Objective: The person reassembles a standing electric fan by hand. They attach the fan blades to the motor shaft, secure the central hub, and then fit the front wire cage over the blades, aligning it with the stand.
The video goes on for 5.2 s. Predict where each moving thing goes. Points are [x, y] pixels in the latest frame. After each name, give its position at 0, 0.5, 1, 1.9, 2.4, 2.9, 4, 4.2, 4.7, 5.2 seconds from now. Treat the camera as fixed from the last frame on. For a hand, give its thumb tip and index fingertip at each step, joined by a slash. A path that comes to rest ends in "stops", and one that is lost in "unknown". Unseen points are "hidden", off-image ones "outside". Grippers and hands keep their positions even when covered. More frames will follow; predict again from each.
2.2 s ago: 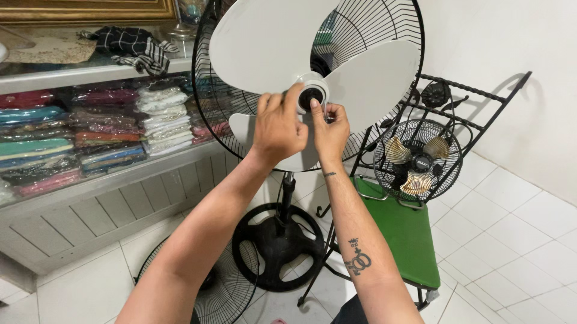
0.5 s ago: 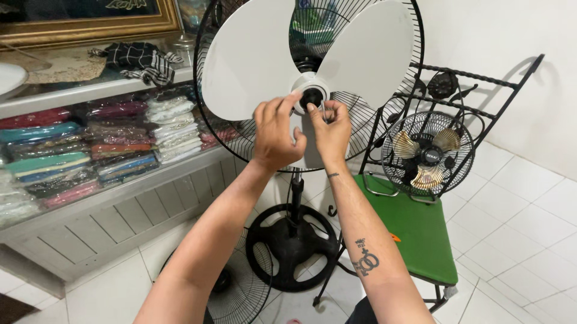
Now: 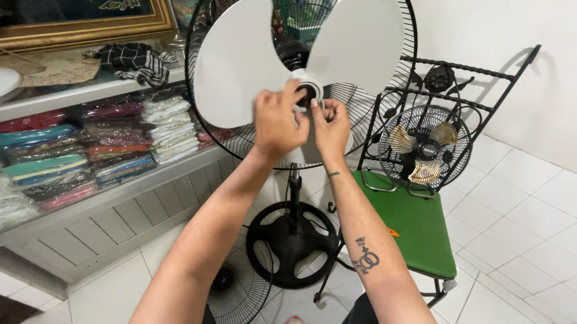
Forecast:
black wire front fan cage: [222, 277] [222, 277] [222, 277] [222, 277] [222, 277] [222, 277] [216, 287] [217, 284] [198, 258] [217, 256]
black-handled screwdriver: [328, 112] [348, 106] [369, 100] [267, 164] [338, 157] [279, 229] [281, 296] [281, 291] [273, 249] [293, 227]
left hand: [298, 113]/[297, 78] [315, 104]/[316, 96] [303, 107]/[299, 96] [303, 102]/[293, 97] [299, 118]/[281, 106] [229, 227]/[220, 229] outside outside [186, 259]/[185, 260] [150, 241]/[151, 252]
right hand: [313, 103]/[322, 106] [339, 110]/[348, 90] [359, 98]/[361, 93] [265, 166]/[264, 158] [331, 151]/[332, 145] [275, 226]/[275, 224] [273, 295]/[273, 295] [272, 286]/[272, 290] [266, 245]/[264, 243] [290, 212]/[284, 220]

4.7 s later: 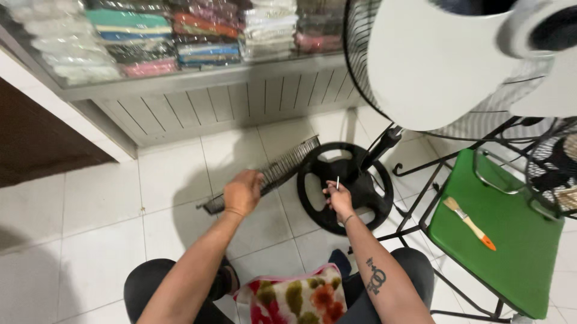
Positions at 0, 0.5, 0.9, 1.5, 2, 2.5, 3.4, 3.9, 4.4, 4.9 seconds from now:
black wire front fan cage: [266, 176] [288, 182] [333, 171] [501, 87] [535, 32] outside outside outside outside outside
black-handled screwdriver: [335, 191] [375, 182] [442, 200] outside outside outside outside outside outside [576, 115]
left hand: [259, 176]/[257, 176] [243, 154]/[239, 165] [298, 117]/[292, 135] outside outside outside outside outside outside outside
right hand: [330, 185]/[327, 182] [380, 166]/[366, 171] [457, 178]/[435, 184] outside outside outside outside outside outside outside/[569, 107]

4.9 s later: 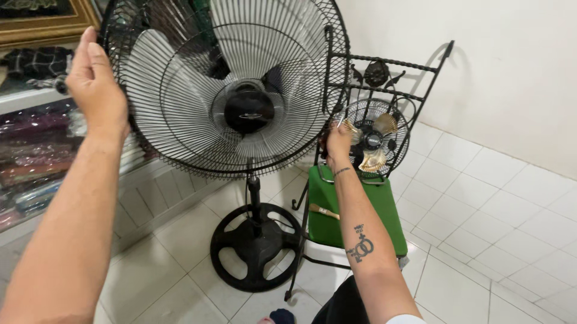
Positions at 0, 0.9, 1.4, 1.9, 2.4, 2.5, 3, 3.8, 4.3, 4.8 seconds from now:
black wire front fan cage: [233, 81] [255, 83] [254, 81] [257, 82] [249, 86] [250, 88] [250, 89] [246, 92] [251, 97] [251, 96]
black-handled screwdriver: [335, 128] [328, 140] hidden hidden hidden hidden hidden hidden hidden hidden
left hand: [95, 46]/[92, 29] [137, 62]/[85, 31] [168, 77]/[98, 32] [160, 73]/[109, 40] [148, 91]/[100, 55] [114, 97]/[99, 70] [120, 131]/[146, 121] [127, 133]/[153, 139] [159, 163]/[167, 146] [186, 160]/[174, 138]
right hand: [334, 122]/[329, 125] [338, 123]/[334, 125] [350, 117]/[346, 120] [348, 116]/[346, 116] [347, 116]/[338, 114] [349, 118]/[342, 117] [347, 122]/[338, 117] [342, 122]/[334, 125] [348, 120]/[335, 118] [342, 123]/[337, 118]

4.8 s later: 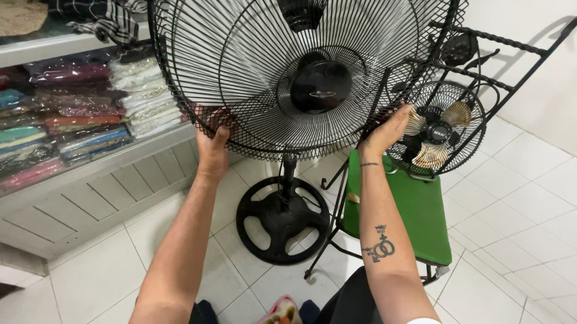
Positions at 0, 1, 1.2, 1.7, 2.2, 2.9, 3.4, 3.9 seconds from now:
black wire front fan cage: [311, 65] [319, 61] [320, 62] [319, 47] [317, 63] [374, 106] stops
paintbrush with orange-tipped handle: [354, 198] [354, 198] [354, 198] [354, 198] [354, 198] [354, 198] [354, 208] [357, 218]
black-handled screwdriver: hidden hidden hidden hidden hidden [395, 210] [381, 224] [385, 226]
left hand: [224, 131]/[213, 102] [206, 129]/[191, 101] [149, 83]/[203, 74] [150, 57]/[203, 53] [150, 81]/[197, 70] [305, 197]/[307, 195] [346, 212]/[334, 192] [355, 217]/[352, 199]
right hand: [411, 111]/[403, 101] [413, 110]/[407, 100] [412, 110]/[405, 100] [412, 110]/[411, 104] [414, 112]/[404, 100] [389, 220]/[393, 209] [375, 230]/[377, 215] [383, 229]/[381, 219]

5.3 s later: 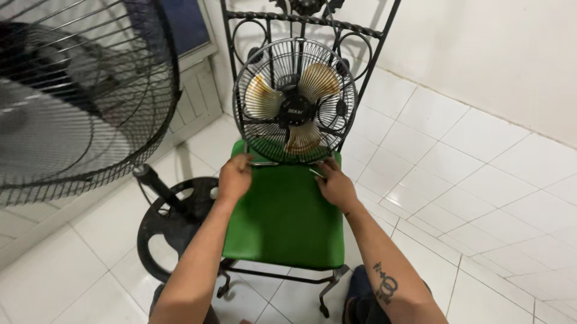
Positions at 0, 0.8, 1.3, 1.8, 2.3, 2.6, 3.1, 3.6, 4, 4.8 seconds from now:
paintbrush with orange-tipped handle: hidden [220, 203] [216, 213] [233, 217] [237, 204] [235, 207] [236, 197] [240, 215] [270, 203] [332, 156]
black-handled screwdriver: [318, 175] hidden hidden [344, 189] [342, 184] [345, 181] [350, 164] [361, 159] [322, 214] [331, 191]
small black fan with brass-colored blades: [296, 106] [293, 127] [290, 149] [292, 148] [291, 141] [291, 136] [300, 126] [293, 127] stops
left hand: [248, 164]/[251, 156] [263, 180]/[258, 175] [257, 195]/[255, 193] [232, 170]/[241, 172] [241, 166]/[240, 155] [241, 163]/[228, 142] [250, 149]/[237, 130] [238, 177]/[235, 173] [235, 189]/[245, 189] [252, 176]/[234, 155]
right hand: [318, 178]/[318, 164] [316, 180]/[318, 173] [330, 176]/[327, 170] [351, 160]/[339, 163] [348, 157]/[339, 148] [345, 154]/[343, 142] [349, 148]/[354, 137] [354, 157]/[359, 146] [313, 216]/[318, 202] [330, 184]/[330, 167]

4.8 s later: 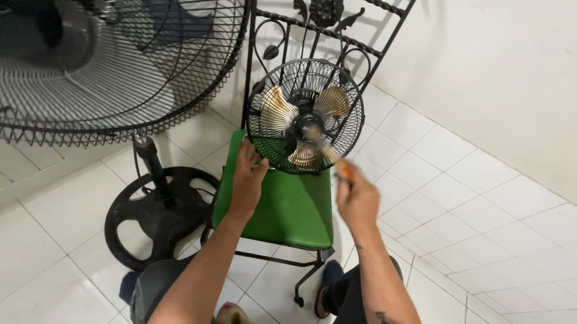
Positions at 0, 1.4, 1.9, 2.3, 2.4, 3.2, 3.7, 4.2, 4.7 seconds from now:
paintbrush with orange-tipped handle: [330, 153] [330, 171] [325, 160] [303, 157] [311, 139] [295, 184] [281, 186] [282, 185] [278, 178]
black-handled screwdriver: [341, 177] [337, 182] [335, 176] [315, 172] [325, 160] [313, 186] [300, 191] [304, 185] [302, 185]
left hand: [265, 160]/[247, 140] [267, 168]/[250, 145] [265, 169]/[248, 145] [257, 164]/[245, 143] [256, 164]/[244, 143] [259, 173]/[250, 157] [260, 197]/[265, 177] [261, 188]/[265, 182] [249, 159]/[246, 152]
right hand: [341, 171]/[342, 156] [341, 180]/[338, 167] [334, 171]/[328, 168] [317, 167]/[313, 155] [323, 158]/[323, 144] [306, 190]/[301, 186] [303, 201]/[295, 184] [306, 191]/[299, 178] [318, 180]/[317, 171]

